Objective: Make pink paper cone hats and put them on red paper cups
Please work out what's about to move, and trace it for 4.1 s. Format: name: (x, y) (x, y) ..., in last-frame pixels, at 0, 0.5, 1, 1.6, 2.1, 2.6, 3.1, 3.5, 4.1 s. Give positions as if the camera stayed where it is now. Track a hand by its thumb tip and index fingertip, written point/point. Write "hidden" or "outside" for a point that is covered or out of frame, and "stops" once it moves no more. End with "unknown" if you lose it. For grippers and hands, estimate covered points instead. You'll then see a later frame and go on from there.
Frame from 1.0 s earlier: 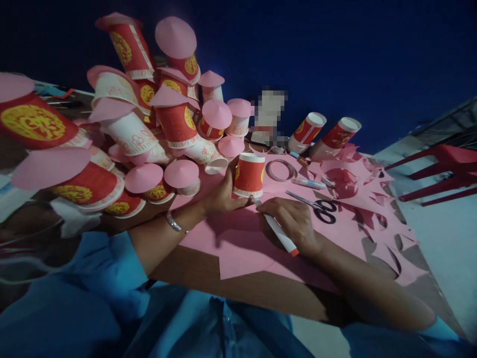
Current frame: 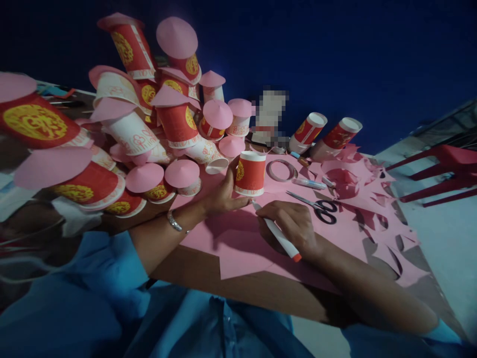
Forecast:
white marker with red end: (277, 233) (275, 233) (274, 231) (279, 230) (276, 229) (276, 233) (275, 222) (275, 226) (269, 228)
right hand: (260, 218)/(257, 219) (259, 217)/(255, 219) (258, 217)/(254, 214) (262, 215)/(259, 217) (260, 215)/(258, 214) (260, 217)/(258, 218) (260, 214)/(258, 206) (260, 217)/(255, 210) (255, 217)/(252, 212)

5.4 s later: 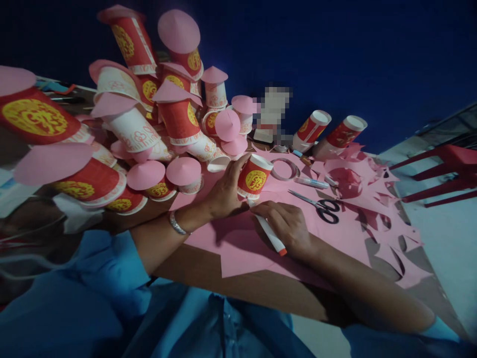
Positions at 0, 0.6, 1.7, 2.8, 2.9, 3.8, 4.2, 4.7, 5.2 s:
red paper cup with gold emblem: (255, 177) (253, 176) (252, 176) (255, 176) (255, 175) (255, 179) (253, 175) (262, 197) (255, 175)
white marker with red end: (268, 229) (270, 230) (287, 198) (303, 175) (297, 178) (300, 183) (319, 163) (344, 165) (323, 178)
left hand: (261, 205)/(252, 153) (257, 201)/(249, 150) (259, 203)/(264, 169) (256, 201)/(263, 169) (255, 196)/(262, 165) (256, 198)/(260, 173) (246, 182)/(259, 170) (249, 207)/(265, 198) (245, 191)/(262, 167)
right hand: (254, 218)/(251, 213) (256, 220)/(253, 215) (274, 200)/(276, 183) (287, 179)/(291, 161) (281, 189)/(285, 162) (284, 182)/(285, 174) (302, 160)/(299, 148) (327, 157)/(322, 147) (302, 175)/(300, 166)

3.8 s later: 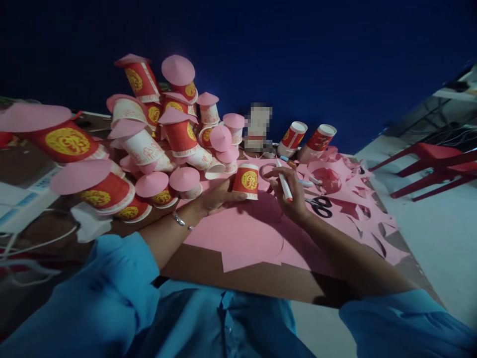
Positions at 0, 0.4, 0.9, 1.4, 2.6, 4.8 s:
red paper cup with gold emblem: (246, 182) (244, 177) (252, 196) (245, 178) (249, 184) (247, 190)
white marker with red end: (284, 182) (293, 163) (310, 163) (300, 175) (276, 180) (272, 214)
left hand: (247, 197)/(250, 177) (238, 183)/(249, 174) (241, 204)/(256, 197) (238, 190)/(251, 171) (249, 200)/(256, 179) (252, 211)/(250, 183)
right hand: (270, 182)/(271, 175) (279, 162)/(278, 152) (297, 158)/(294, 151) (283, 174)/(281, 167) (254, 209)/(266, 168) (258, 204)/(259, 204)

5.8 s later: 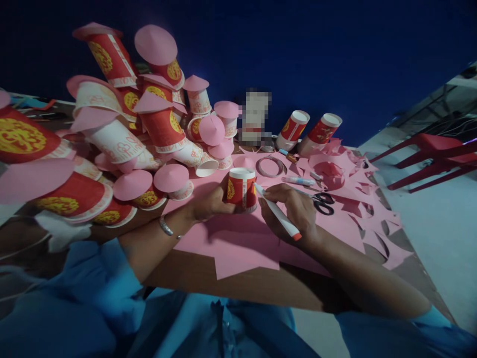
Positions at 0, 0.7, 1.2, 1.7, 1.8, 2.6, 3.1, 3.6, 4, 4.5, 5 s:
white marker with red end: (279, 213) (276, 217) (266, 227) (263, 225) (262, 227) (268, 224) (271, 221) (272, 233) (263, 229) (267, 224) (272, 218)
right hand: (264, 201)/(264, 200) (262, 207)/(262, 209) (252, 217)/(251, 217) (252, 214)/(249, 215) (251, 215)/(249, 217) (255, 211)/(255, 213) (258, 208)/(258, 210) (255, 216)/(256, 219) (251, 217)/(251, 219) (255, 213)/(254, 213) (261, 206)/(260, 208)

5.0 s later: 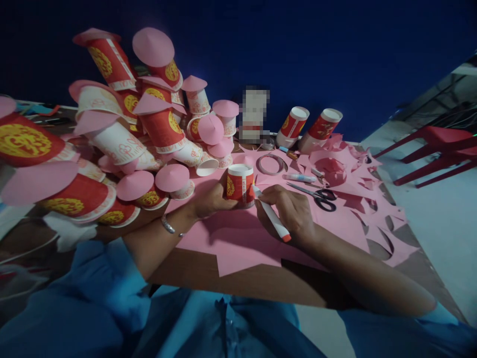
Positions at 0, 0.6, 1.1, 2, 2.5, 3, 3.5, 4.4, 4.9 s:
red paper cup with gold emblem: (241, 185) (241, 185) (243, 187) (242, 186) (243, 184) (247, 181) (249, 181) (244, 183) (248, 188)
white marker with red end: (272, 215) (272, 224) (272, 221) (267, 226) (283, 176) (277, 180) (277, 179) (284, 224) (263, 223)
left hand: (247, 206)/(251, 183) (248, 209)/(248, 175) (250, 211)/(248, 179) (248, 210)/(247, 178) (240, 204)/(256, 176) (246, 209)/(249, 166) (241, 202)/(255, 175) (254, 208)/(253, 181) (251, 215)/(247, 189)
right hand: (260, 203)/(259, 205) (257, 210)/(256, 212) (257, 208)/(255, 207) (255, 212)/(253, 215) (256, 208)/(270, 155) (250, 205)/(263, 163) (252, 202)/(267, 157) (261, 207)/(262, 205) (250, 212)/(250, 212)

